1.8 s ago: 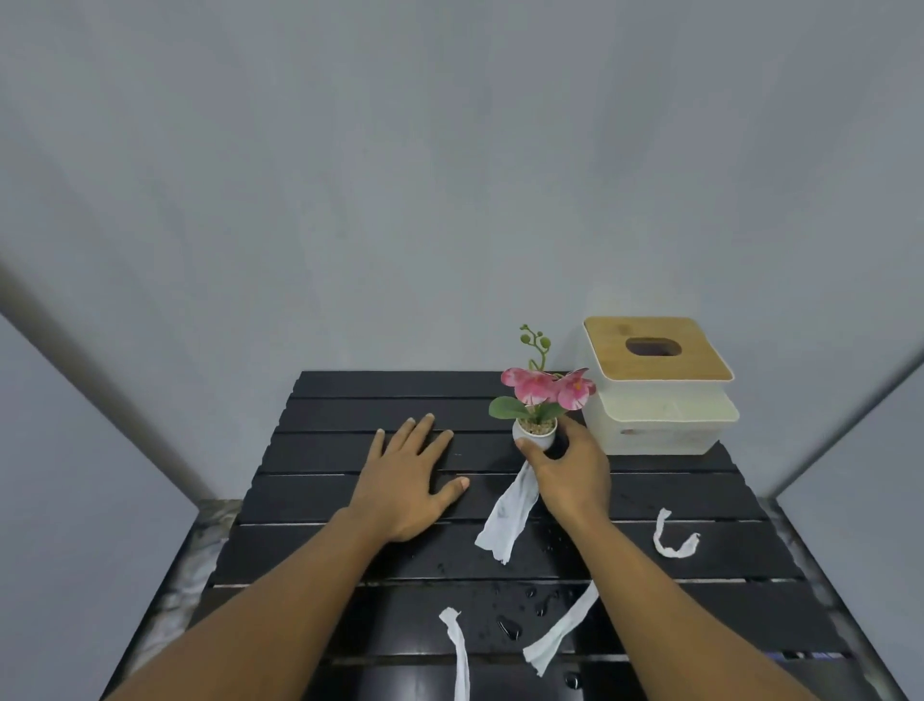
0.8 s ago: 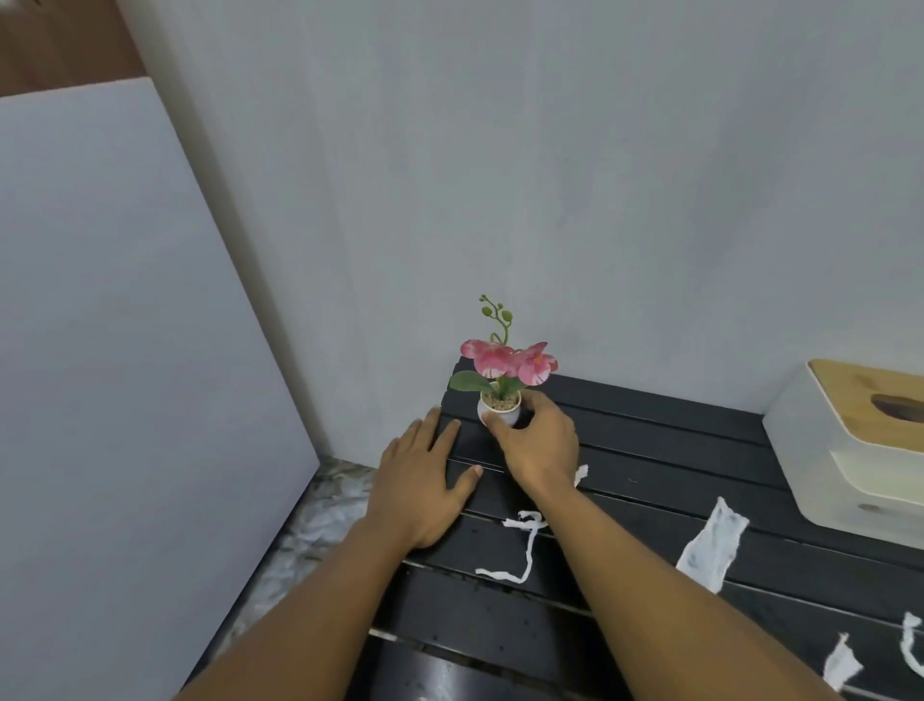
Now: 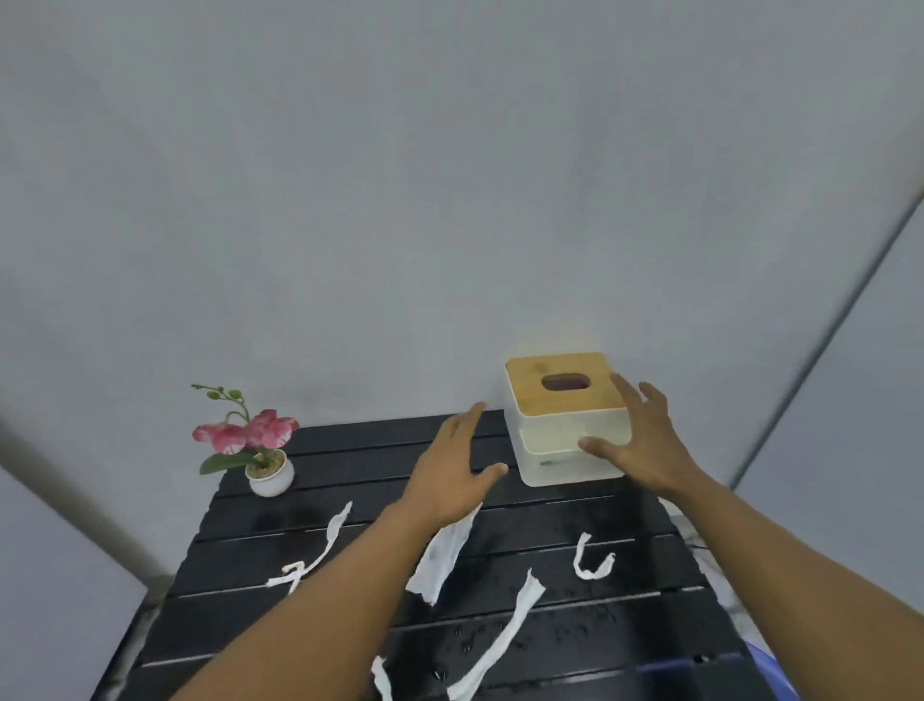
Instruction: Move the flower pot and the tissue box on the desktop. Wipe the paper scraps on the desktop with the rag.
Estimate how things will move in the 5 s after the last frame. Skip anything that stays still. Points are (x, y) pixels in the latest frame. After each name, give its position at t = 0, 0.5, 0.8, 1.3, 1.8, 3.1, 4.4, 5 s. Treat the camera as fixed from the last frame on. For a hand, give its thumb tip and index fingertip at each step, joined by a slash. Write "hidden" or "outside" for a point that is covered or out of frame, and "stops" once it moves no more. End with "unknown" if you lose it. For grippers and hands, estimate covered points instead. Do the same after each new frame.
white tissue box with wooden lid: (567, 418) (566, 417) (510, 406) (382, 435) (374, 435) (368, 443) stops
left hand: (507, 461)/(482, 398) (545, 454)/(529, 403) (475, 451)/(464, 400) (339, 490)/(325, 435) (328, 505)/(314, 434) outside outside outside
right hand: (577, 438)/(612, 378) (591, 460)/(616, 400) (537, 451)/(562, 394) (402, 477)/(421, 422) (392, 483)/(415, 419) outside outside outside

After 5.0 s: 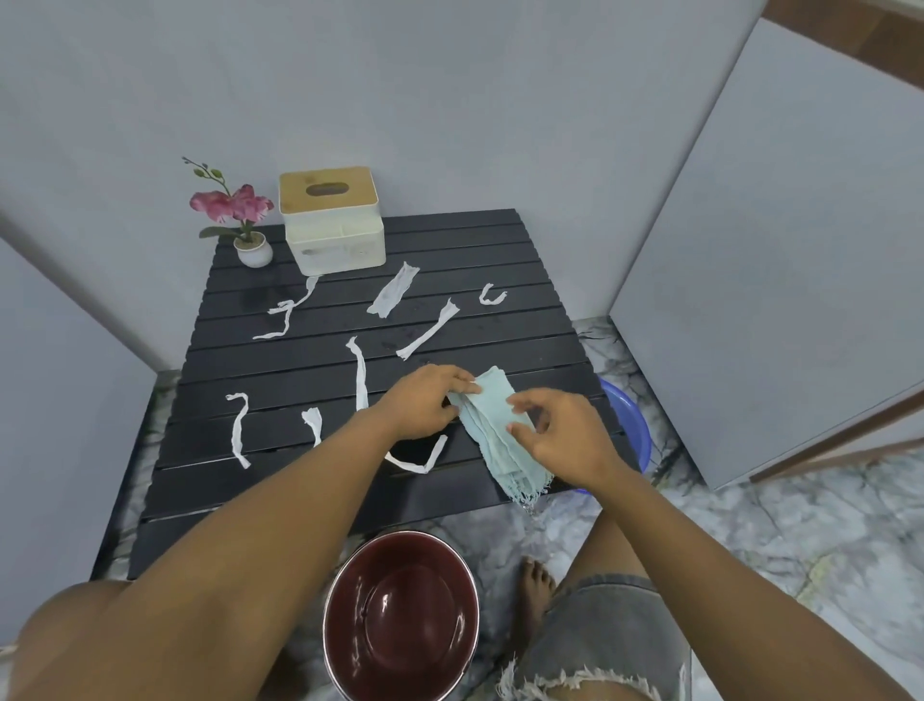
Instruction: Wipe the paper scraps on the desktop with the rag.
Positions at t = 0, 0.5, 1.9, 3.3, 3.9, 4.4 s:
light blue rag: (500, 432) (491, 399) (445, 422) (431, 389) (421, 371) (516, 289)
twisted white paper strip: (429, 331) (429, 331) (429, 331) (429, 331) (396, 377) (404, 398)
left hand: (457, 406)/(479, 388) (412, 425)/(413, 391) (398, 420)/(403, 389) (392, 380)/(394, 348) (392, 384)/(391, 358) (408, 348)/(398, 317)
right hand: (508, 426)/(506, 399) (488, 408)/(484, 375) (445, 438)/(437, 420) (446, 406)/(426, 388) (435, 393)/(416, 367) (512, 302)/(514, 290)

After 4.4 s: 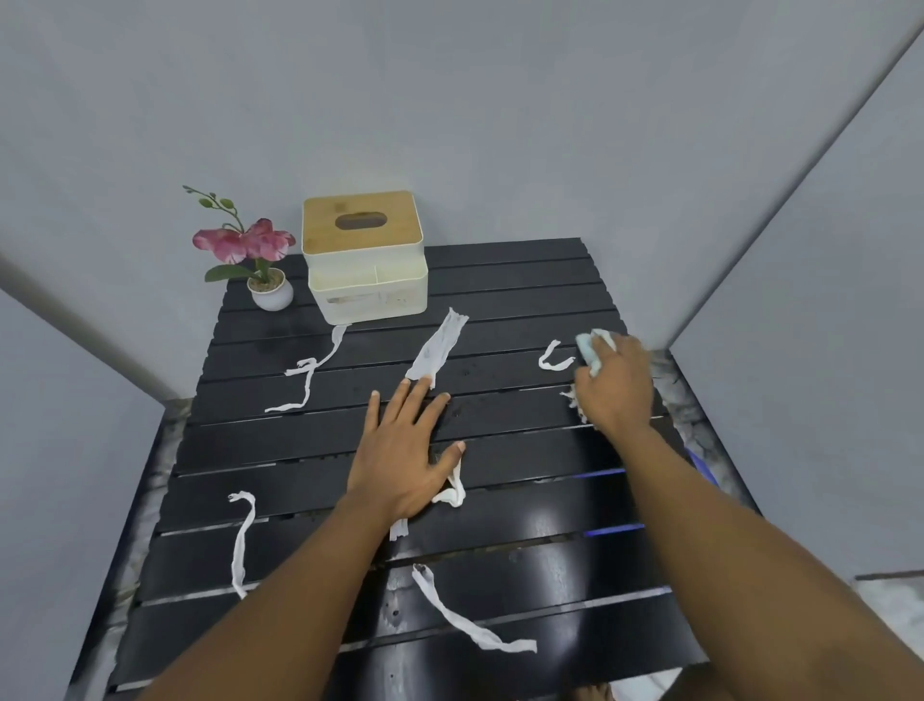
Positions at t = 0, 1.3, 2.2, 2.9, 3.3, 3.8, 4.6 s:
light blue rag: (593, 356) (594, 348) (531, 302) (547, 336) (514, 291) (549, 256) (444, 282)
left hand: (459, 439)/(444, 390) (441, 377)/(428, 338) (445, 379)/(423, 331) (462, 358)/(462, 316) (462, 359)/(453, 309) (461, 356)/(445, 305) (462, 357)/(446, 307)
right hand: (590, 374)/(589, 353) (594, 366)/(595, 345) (538, 313)/(522, 301) (520, 368)/(530, 308) (509, 294)/(503, 283) (547, 263)/(545, 263) (441, 291)/(425, 268)

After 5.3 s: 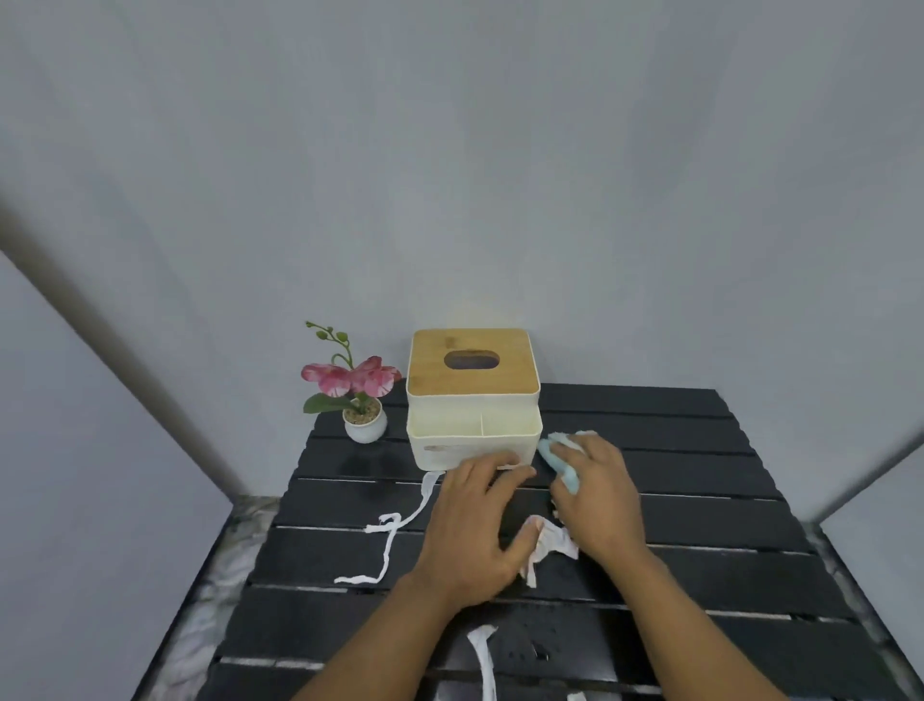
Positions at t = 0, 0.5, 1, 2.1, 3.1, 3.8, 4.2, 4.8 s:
white tissue box with wooden lid: (474, 397) (474, 398) (486, 374) (483, 251) (485, 283) (516, 396) stops
light blue rag: (562, 461) (561, 463) (562, 465) (518, 399) (495, 507) (621, 477) (628, 506) (630, 509)
left hand: (541, 517)/(533, 465) (458, 455)/(436, 385) (465, 427)/(439, 363) (456, 305)/(425, 211) (460, 340)/(425, 258) (488, 444)/(476, 388) (563, 475)/(566, 432) (678, 560)/(659, 502)
right hand: (560, 478)/(550, 440) (561, 485)/(551, 451) (561, 481)/(553, 446) (516, 403)/(512, 387) (510, 524)/(471, 506) (614, 492)/(613, 458) (682, 504)/(676, 475) (688, 499)/(685, 465)

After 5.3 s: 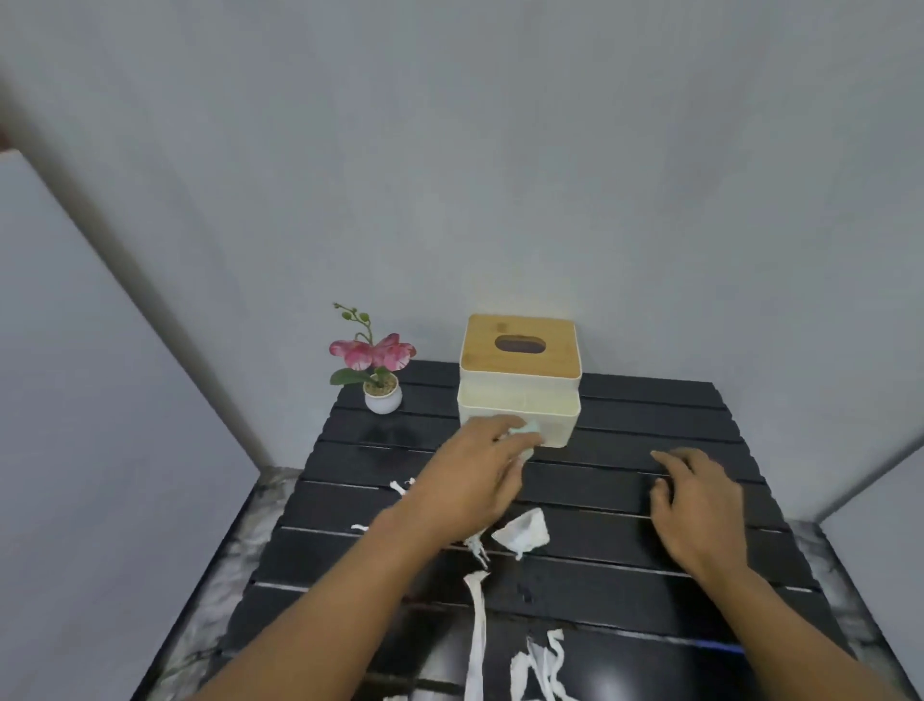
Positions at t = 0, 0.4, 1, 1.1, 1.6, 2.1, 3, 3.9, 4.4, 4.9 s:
pink orchid in white pot: (377, 376) (377, 376) (383, 335) (386, 315) (398, 295) (412, 285) (369, 338) (382, 378) stops
light blue rag: (520, 441) (355, 448) (375, 395) (385, 383) (388, 402) (386, 427) (356, 428) (358, 460) (424, 505) (474, 517)
thin knotted white paper strip: (399, 489) (399, 489) (399, 489) (399, 489) (399, 489) (399, 489) (399, 489) (399, 489) (434, 565) (482, 561)
left hand: (518, 458)/(539, 429) (354, 454)/(351, 415) (371, 398)/(371, 372) (380, 382)/(380, 366) (385, 387)/(381, 359) (390, 427)/(406, 404) (357, 424)/(350, 398) (359, 469)/(358, 437) (415, 509)/(425, 477) (463, 538)/(469, 500)
right hand: (663, 483)/(658, 459) (405, 435)/(404, 412) (367, 364)/(385, 347) (369, 344)/(387, 327) (380, 327)/(398, 308) (395, 315)/(411, 300) (354, 370)/(368, 355) (430, 453)/(415, 426) (581, 547)/(578, 505) (565, 548)/(577, 499)

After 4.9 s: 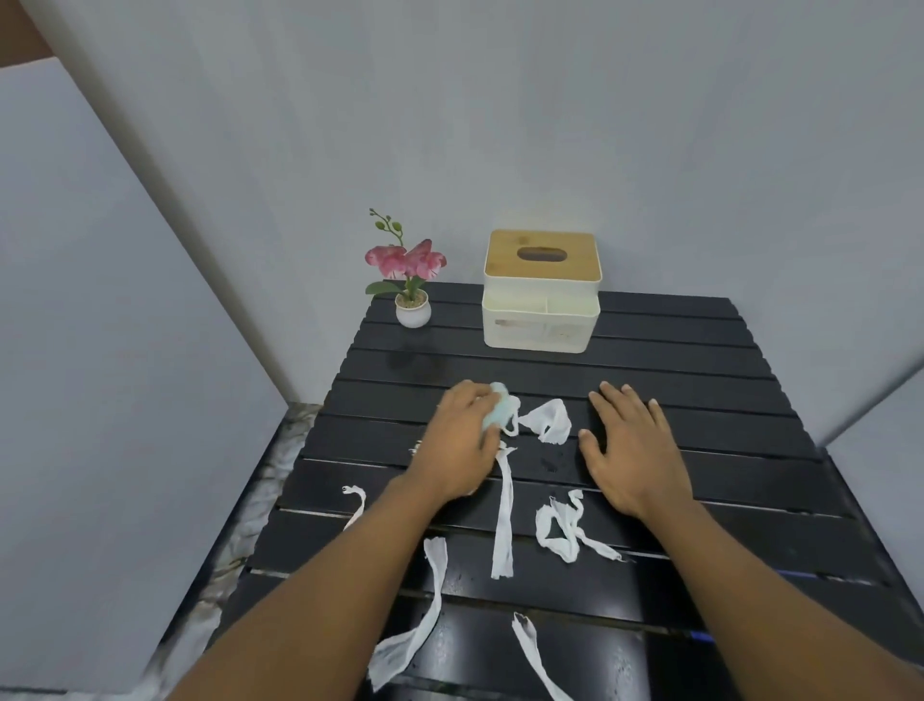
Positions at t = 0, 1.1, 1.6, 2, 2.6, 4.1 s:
light blue rag: (498, 411) (331, 488) (356, 518) (461, 550) (457, 606) (427, 497)
flared white paper strip: (419, 619) (419, 619) (419, 619) (499, 609) (498, 598) (507, 611)
left hand: (491, 421)/(495, 390) (329, 514)/(336, 479) (348, 547)/(359, 509) (467, 584)/(470, 545) (463, 649)/(459, 592) (436, 464)/(443, 410)
right hand: (585, 428)/(595, 390) (593, 498)/(597, 449) (614, 545)/(613, 500) (623, 604)/(621, 529) (624, 596)/(624, 529) (605, 539)/(593, 495)

